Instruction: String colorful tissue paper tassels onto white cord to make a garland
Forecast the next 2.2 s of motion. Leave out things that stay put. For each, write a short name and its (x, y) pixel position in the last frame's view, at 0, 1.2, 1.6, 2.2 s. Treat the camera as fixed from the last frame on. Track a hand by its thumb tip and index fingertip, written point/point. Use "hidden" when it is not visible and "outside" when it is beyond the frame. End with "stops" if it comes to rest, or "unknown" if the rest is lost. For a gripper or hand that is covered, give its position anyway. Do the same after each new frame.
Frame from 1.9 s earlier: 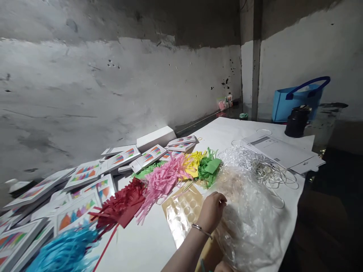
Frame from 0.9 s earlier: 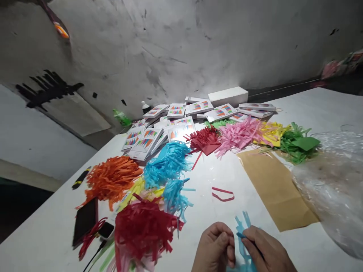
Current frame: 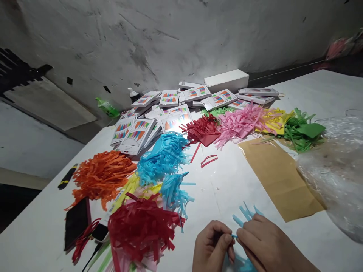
right hand: (247, 237)/(247, 258) (237, 236)/(237, 251) (237, 239)/(237, 254) (239, 240)/(228, 233)

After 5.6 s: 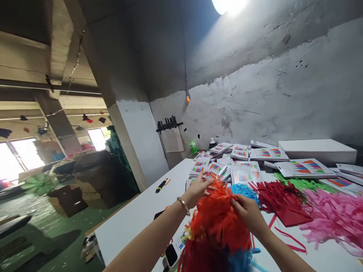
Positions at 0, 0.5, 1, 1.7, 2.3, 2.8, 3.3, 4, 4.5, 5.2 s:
bunch of orange fringed tissue paper: (218, 215) (247, 235) (269, 221) hidden hidden hidden hidden hidden hidden outside
left hand: (214, 179)/(213, 175) (240, 252)/(242, 231) (253, 200)/(254, 204) unknown
right hand: (229, 199)/(227, 202) (259, 213)/(258, 219) (297, 212)/(286, 204) unknown

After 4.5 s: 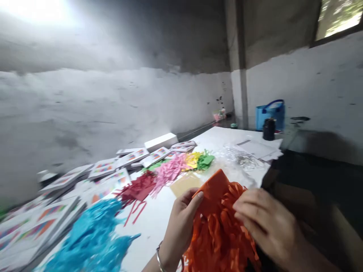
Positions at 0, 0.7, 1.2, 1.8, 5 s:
bunch of orange fringed tissue paper: (220, 227) (155, 252) (152, 250) (153, 250) outside
left hand: (206, 193)/(208, 193) (149, 252)/(146, 236) (145, 254)/(147, 238) (141, 261)/(146, 235) outside
right hand: (239, 210)/(232, 208) (153, 238)/(149, 240) (153, 249)/(140, 236) (153, 230)/(146, 230) unknown

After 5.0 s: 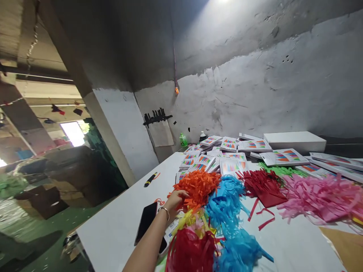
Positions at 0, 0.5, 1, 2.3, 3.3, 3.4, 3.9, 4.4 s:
left hand: (188, 186)/(189, 186) outside/(329, 259) outside outside outside outside outside outside

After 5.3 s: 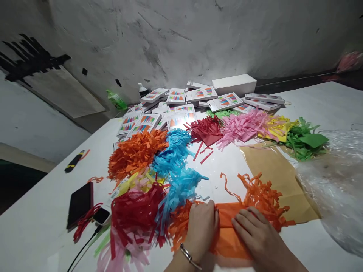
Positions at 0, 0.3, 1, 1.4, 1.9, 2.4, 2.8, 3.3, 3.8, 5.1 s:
orange fringed tissue sheet: (228, 226) (230, 228) (231, 228) (229, 226) (228, 228) (231, 228) (228, 228) (227, 227) (231, 228) (241, 221)
left hand: (213, 209)/(214, 215) (221, 220)/(224, 211) (215, 215)/(215, 223) (214, 214)/(214, 217) (221, 225)/(222, 228) (214, 220)/(218, 225) (220, 221)/(223, 228) (220, 220)/(222, 225) (217, 217)/(220, 221) (236, 237)/(239, 224)
right hand: (245, 229)/(231, 221) (242, 225)/(232, 224) (243, 215)/(242, 223) (242, 221)/(233, 223) (239, 223)/(234, 233) (245, 214)/(243, 220) (242, 223)/(235, 227) (237, 220)/(235, 230) (245, 219)/(239, 223) (256, 200)/(252, 201)

